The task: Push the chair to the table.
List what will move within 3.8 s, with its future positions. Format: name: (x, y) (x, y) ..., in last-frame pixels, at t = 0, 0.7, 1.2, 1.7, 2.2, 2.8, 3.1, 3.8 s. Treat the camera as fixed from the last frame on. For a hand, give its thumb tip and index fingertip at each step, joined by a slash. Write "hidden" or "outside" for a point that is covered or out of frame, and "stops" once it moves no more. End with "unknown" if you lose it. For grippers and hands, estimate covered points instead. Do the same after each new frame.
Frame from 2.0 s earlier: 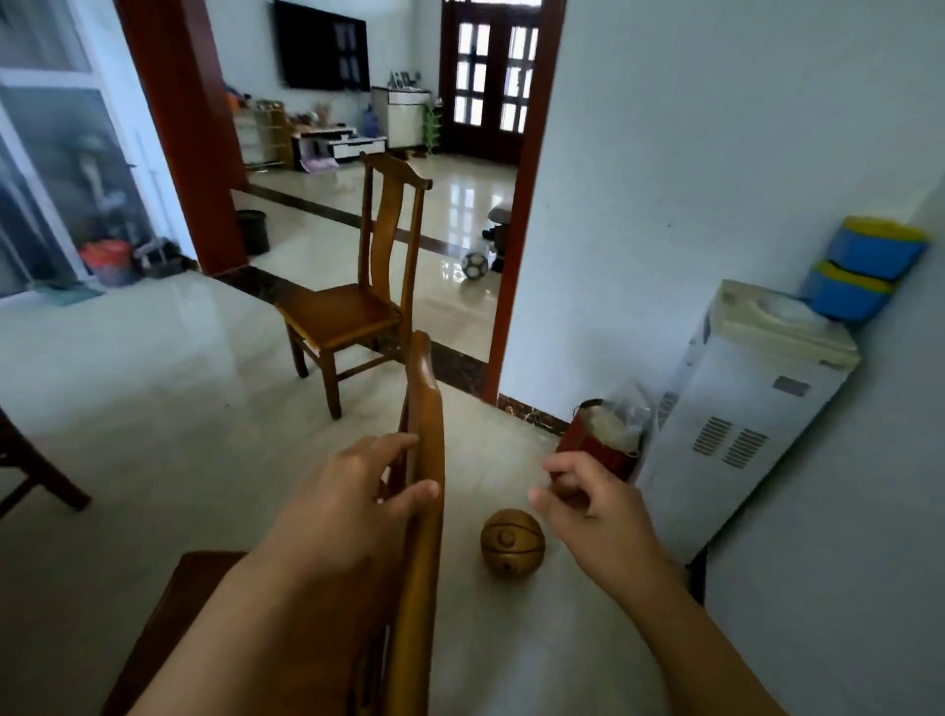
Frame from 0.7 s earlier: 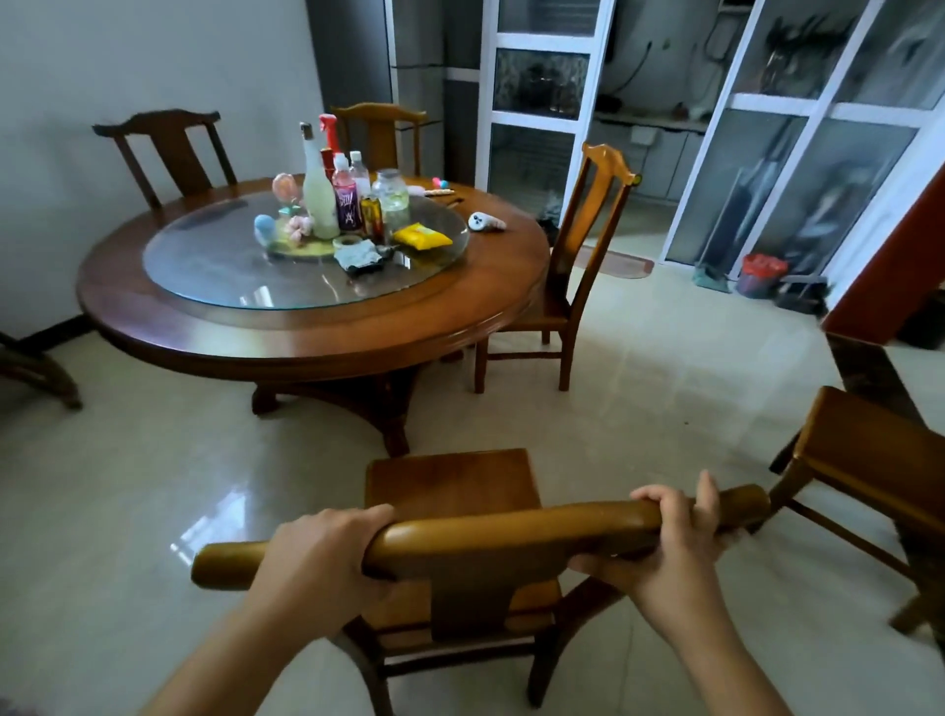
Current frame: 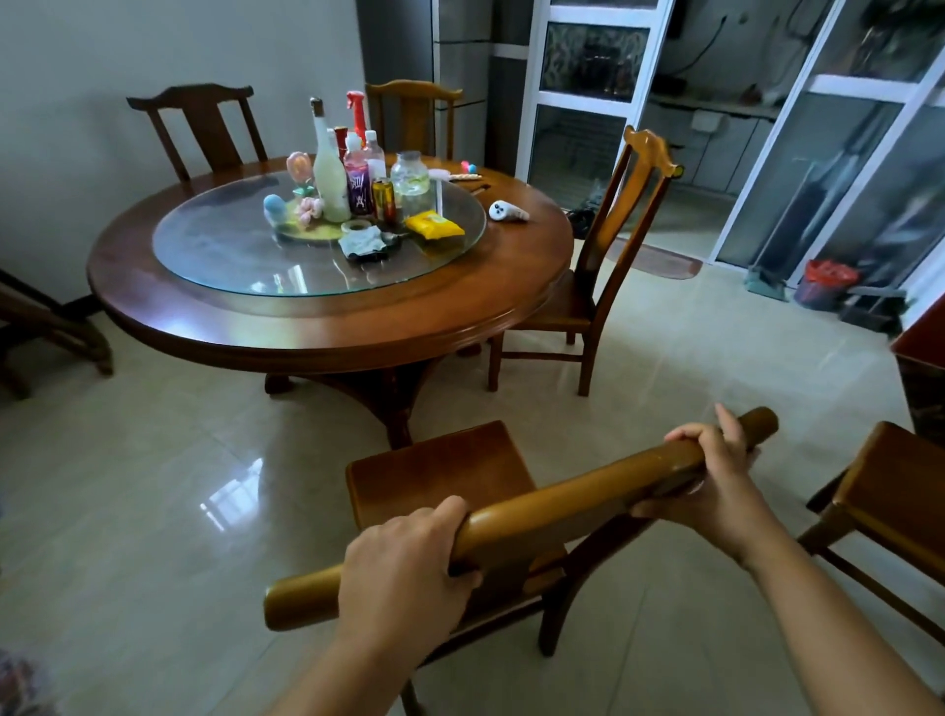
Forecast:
wooden dining chair: (495, 568) (562, 498) (508, 463) (493, 408) (515, 402) (525, 375) (488, 369) (519, 354)
left hand: (495, 568)/(474, 527) (563, 495)/(539, 459) (449, 448)/(435, 408) (471, 377)/(445, 347) (497, 370)/(471, 337) (486, 350)/(439, 333) (417, 350)/(370, 324) (469, 337)/(422, 310)
right hand: (630, 508)/(660, 446) (651, 428)/(663, 368) (568, 400)/(597, 354) (564, 343)/(582, 307) (569, 345)/(591, 302) (566, 319)/(583, 290) (509, 322)/(541, 297) (545, 312)/(559, 278)

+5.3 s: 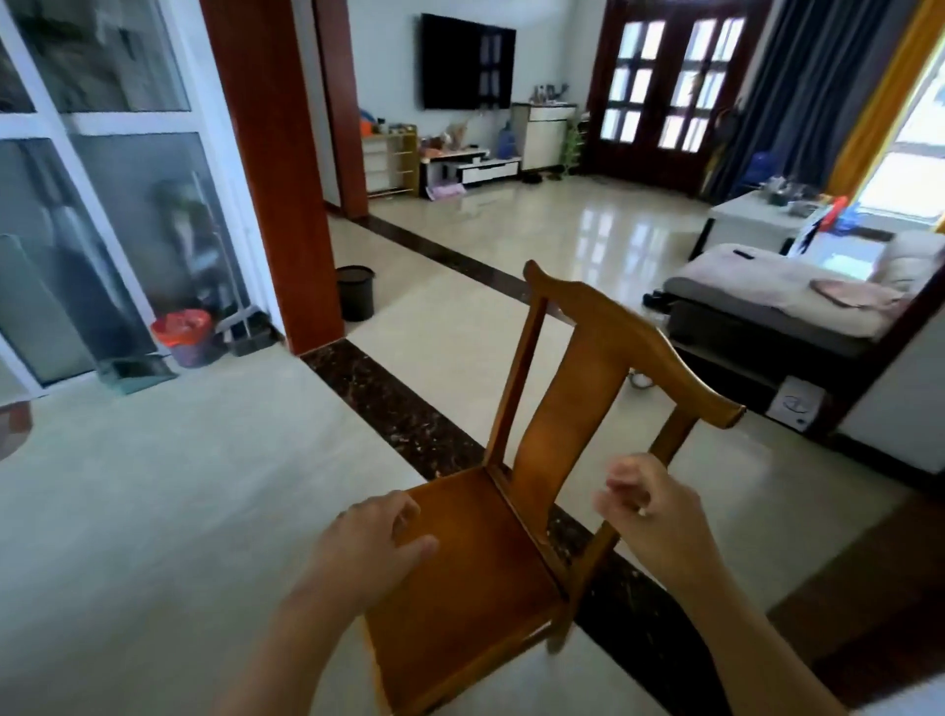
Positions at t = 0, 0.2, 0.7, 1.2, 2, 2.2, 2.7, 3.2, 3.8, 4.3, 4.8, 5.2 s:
wooden dining chair: (532, 480) (532, 480) (532, 480) (521, 469) (465, 528) (456, 565) (444, 565) (410, 582) (414, 534) (401, 526) (384, 546) (382, 537)
left hand: (444, 530)/(426, 506) (527, 468)/(515, 447) (672, 355)/(636, 335) (677, 359)/(622, 303) (601, 450)/(563, 389) (565, 492)/(533, 438) (566, 517)/(509, 574) (556, 522)/(526, 616) (511, 440)/(497, 506) (492, 429)/(508, 469) (460, 440)/(462, 481) (454, 478)/(452, 490)
right hand: (587, 492)/(603, 465) (667, 448)/(687, 427) (709, 343)/(723, 330) (660, 332)/(664, 312) (587, 361)/(563, 294) (564, 390)/(541, 311) (544, 417)/(502, 365) (481, 411)/(424, 362) (459, 374)/(419, 337) (414, 367)/(358, 345) (360, 397)/(303, 376) (360, 396)/(311, 371)

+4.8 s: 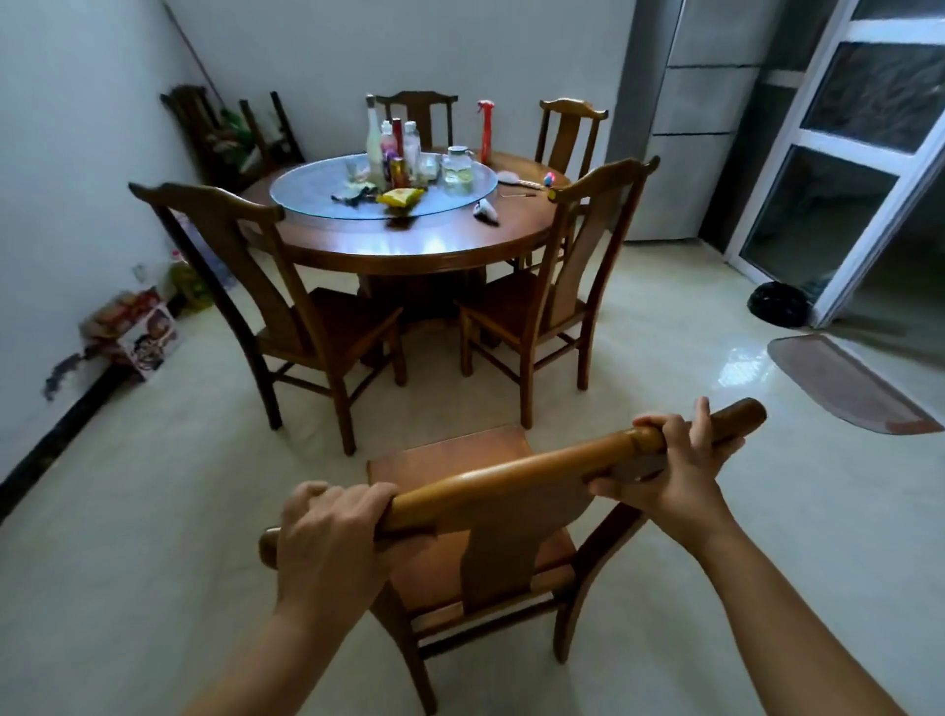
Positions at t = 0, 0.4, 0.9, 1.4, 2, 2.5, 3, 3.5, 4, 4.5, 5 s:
wooden dining chair: (499, 558) (496, 555) (473, 509) (459, 447) (452, 398) (438, 362) (439, 358) (445, 357) (483, 294) stops
left hand: (431, 530)/(396, 514) (427, 541)/(398, 503) (380, 430)/(353, 409) (369, 362)/(355, 333) (377, 293)/(364, 276) (373, 245)/(358, 248) (374, 239)/(362, 244) (388, 244)/(373, 244) (509, 208)/(495, 185) (616, 185)/(595, 168) (603, 180)/(586, 161)
right hand: (590, 484)/(630, 422) (591, 483)/(626, 422) (521, 418)/(564, 379) (482, 342)/(521, 312) (474, 285)/(502, 258) (452, 252)/(474, 226) (452, 247)/(476, 224) (464, 248)/(485, 223) (544, 234)/(571, 202) (652, 200)/(669, 181) (637, 174)/(651, 159)

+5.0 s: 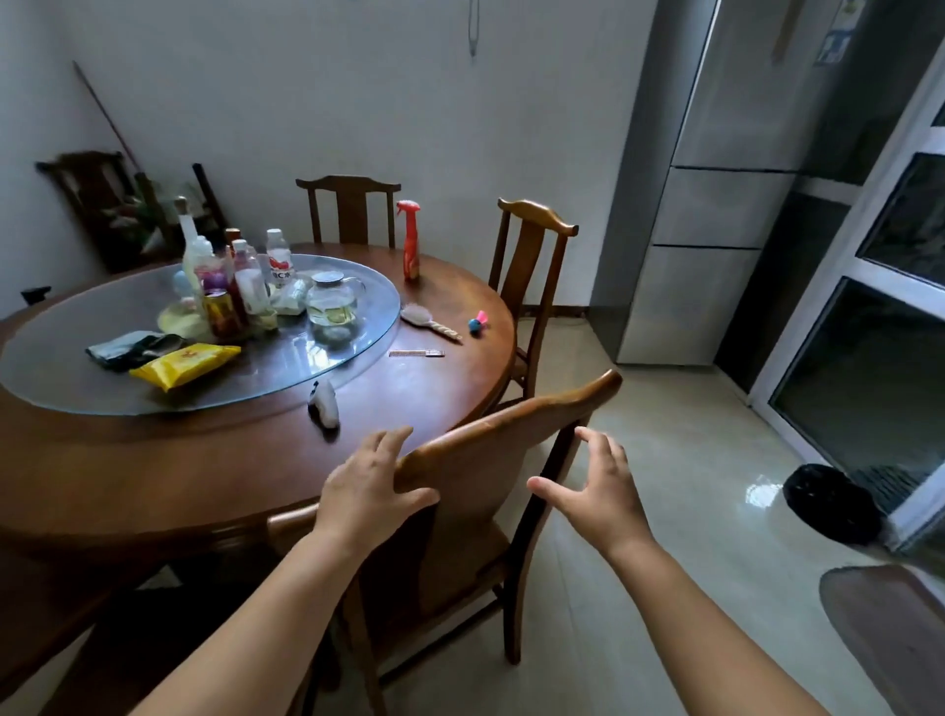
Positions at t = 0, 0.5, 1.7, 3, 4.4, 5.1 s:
wooden dining chair: (140, 657) (140, 657) (140, 657) (140, 657) outside outside
wooden chair with yellow sticker: (450, 539) (470, 537) (503, 474) (514, 472) stops
left hand: (437, 487)/(411, 422) (503, 450)/(480, 423) (571, 359)/(549, 350) outside/(280, 710) outside outside
right hand: (531, 474)/(576, 424) (561, 379)/(566, 363) (577, 340)/(573, 310) (407, 583)/(393, 517) outside outside

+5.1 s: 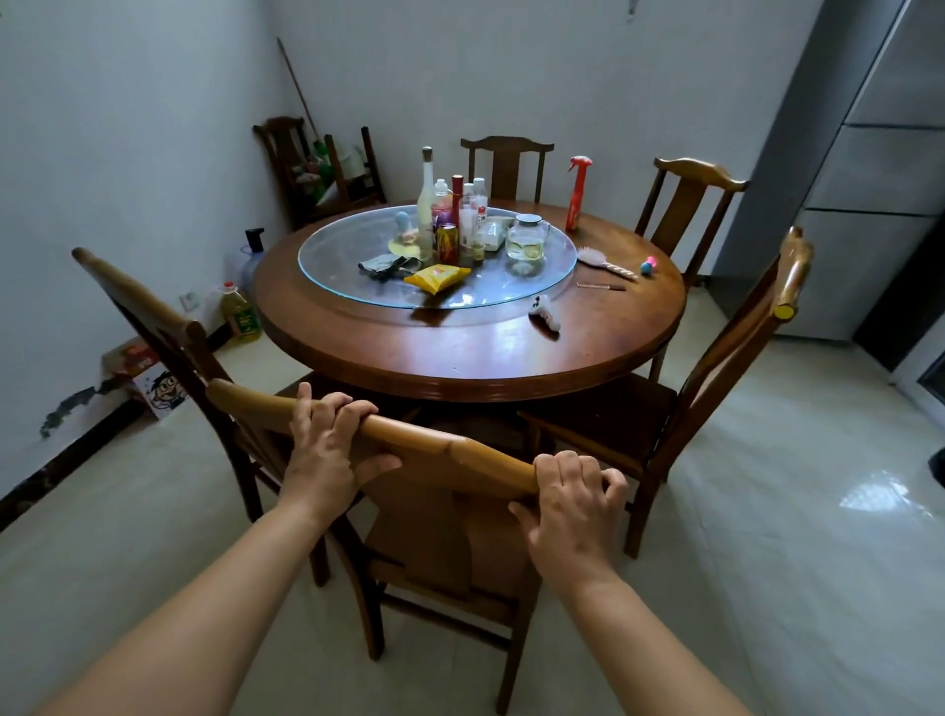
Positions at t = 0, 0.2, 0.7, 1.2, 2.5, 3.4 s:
wooden dining chair: (428, 543) (448, 535) (484, 520) (498, 514) (493, 476) (492, 476)
left hand: (393, 456)/(375, 408) (433, 445)/(408, 404) (495, 435)/(475, 395) (502, 425)/(506, 383) (499, 377)/(500, 338) (467, 368)/(432, 348)
right hand: (514, 514)/(536, 480) (549, 487)/(567, 456) (605, 434)/(627, 415) (626, 412)/(642, 392) (598, 365)/(613, 349) (563, 361)/(586, 341)

